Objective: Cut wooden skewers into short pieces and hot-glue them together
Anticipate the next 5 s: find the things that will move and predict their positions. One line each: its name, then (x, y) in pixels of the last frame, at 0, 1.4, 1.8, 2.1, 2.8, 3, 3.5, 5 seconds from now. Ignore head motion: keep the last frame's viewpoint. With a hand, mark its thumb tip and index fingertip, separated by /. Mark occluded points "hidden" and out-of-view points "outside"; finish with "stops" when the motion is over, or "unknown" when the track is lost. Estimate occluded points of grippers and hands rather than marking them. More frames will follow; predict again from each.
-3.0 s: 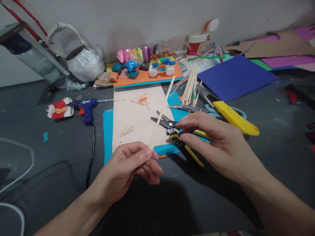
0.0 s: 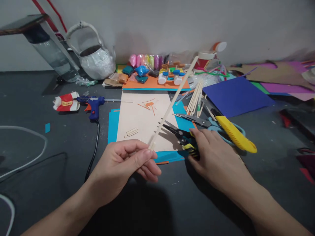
black and yellow shears: (185, 139) (186, 167) (196, 151) (188, 156) (177, 163) stops
long wooden skewer: (172, 105) (183, 124) (208, 108) (197, 114) (188, 117) (192, 117) (203, 119) (208, 115)
short wooden skewer piece: (151, 144) (156, 158) (143, 147) hidden hidden hidden hidden hidden
left hand: (153, 149)/(157, 159) (159, 161)/(158, 173) (141, 147)/(137, 151) (151, 145)/(151, 137) (148, 150)/(153, 160) (148, 152)/(153, 159) (146, 155)/(155, 166) (144, 156)/(153, 166)
right hand: (192, 149)/(189, 131) (193, 175)/(175, 153) (195, 162)/(185, 141) (191, 166)/(180, 147) (183, 175)/(171, 159) (183, 175)/(172, 157) (183, 175)/(172, 159) (183, 173)/(172, 156)

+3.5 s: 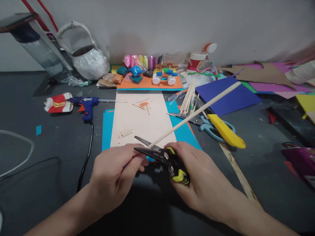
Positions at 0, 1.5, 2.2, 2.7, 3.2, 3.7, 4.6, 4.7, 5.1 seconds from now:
long wooden skewer: (193, 116) (197, 113) (198, 113) (199, 115) (197, 116) (197, 115) (196, 114) (198, 114) (195, 116)
left hand: (139, 153)/(148, 164) (137, 154)/(146, 164) (140, 154)/(148, 164) (140, 153)/(147, 160) (141, 159)/(148, 171) (140, 156)/(146, 166) (138, 157)/(146, 170) (141, 157)/(147, 172) (139, 154)/(147, 163)

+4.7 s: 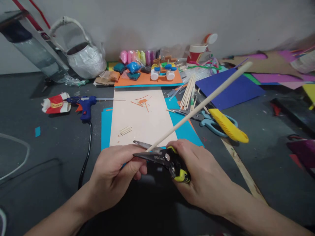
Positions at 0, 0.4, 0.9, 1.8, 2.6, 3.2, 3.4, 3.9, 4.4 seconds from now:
long wooden skewer: (198, 108) (195, 110) (187, 109) (186, 110) (186, 110) (188, 109) (189, 108) (191, 106) (187, 102)
left hand: (139, 155)/(146, 170) (137, 153)/(146, 162) (140, 153)/(149, 169) (138, 153)/(145, 166) (139, 152)/(146, 166) (139, 150)/(148, 155) (138, 149)/(148, 155) (141, 150)/(150, 154) (144, 149)/(152, 165)
right hand: (180, 170)/(167, 155) (176, 164)/(166, 150) (178, 169)/(166, 155) (180, 170)/(166, 154) (178, 168)/(166, 153) (177, 165)/(168, 152) (177, 166)/(167, 153) (178, 165)/(168, 152) (181, 167)/(169, 154)

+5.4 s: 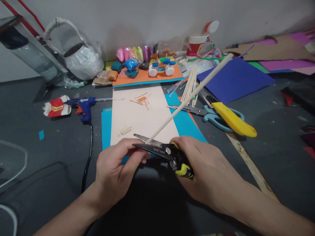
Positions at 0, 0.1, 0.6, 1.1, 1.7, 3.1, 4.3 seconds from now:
black and yellow shears: (171, 156) (171, 157) (169, 155) (170, 157) (186, 138) (190, 133) (190, 133)
long wooden skewer: (188, 100) (187, 101) (179, 100) (186, 96) (161, 109) (193, 153) (170, 108)
short wooden skewer piece: hidden hidden hidden hidden hidden (154, 146) (142, 138)
left hand: (141, 148)/(147, 151) (140, 149)/(148, 152) (140, 146)/(149, 151) (141, 146)/(151, 154) (137, 142)/(143, 146) (150, 146)/(151, 156) (141, 140)/(146, 142)
right hand: (180, 164)/(170, 150) (182, 166)/(171, 151) (180, 163)/(169, 145) (180, 163)/(169, 150) (181, 146)/(179, 131) (168, 151)/(162, 156) (201, 149)/(205, 133)

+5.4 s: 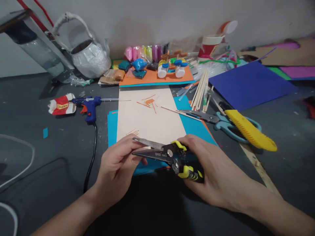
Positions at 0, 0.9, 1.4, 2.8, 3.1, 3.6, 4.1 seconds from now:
black and yellow shears: (176, 159) (177, 163) (181, 166) (178, 164) (181, 159) (179, 164) (179, 162)
left hand: (142, 148)/(152, 157) (140, 148)/(150, 156) (143, 149)/(150, 165) (141, 145)/(150, 154) (142, 146)/(152, 153) (139, 147)/(148, 150) (140, 146)/(143, 146)
right hand: (184, 168)/(174, 147) (188, 174)/(180, 163) (193, 174)/(189, 170) (189, 176)/(184, 167) (190, 170)/(188, 166) (189, 175)/(185, 168) (189, 176)/(184, 166)

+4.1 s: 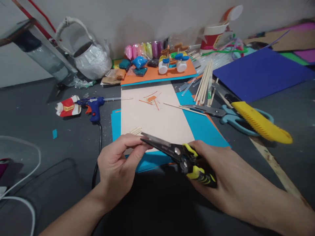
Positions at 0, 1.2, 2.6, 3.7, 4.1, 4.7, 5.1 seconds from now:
black and yellow shears: (184, 158) (187, 159) (194, 139) (196, 144) stops
long wooden skewer: (184, 109) (184, 109) (184, 109) (184, 109) (180, 107) (152, 160) (125, 161)
short wooden skewer piece: (145, 142) (148, 144) (148, 147) (149, 137) (147, 135) (124, 145) (118, 126)
left hand: (143, 143)/(146, 142) (145, 142)/(154, 150) (150, 147)/(150, 149) (149, 137)/(147, 141) (148, 137)/(147, 141) (144, 137)/(143, 142) (126, 125)/(127, 138)
right hand: (194, 171)/(189, 161) (199, 168)/(195, 164) (195, 152)/(201, 145) (202, 129)/(203, 131) (169, 109)/(170, 100) (142, 143)/(149, 147) (157, 150)/(161, 156)

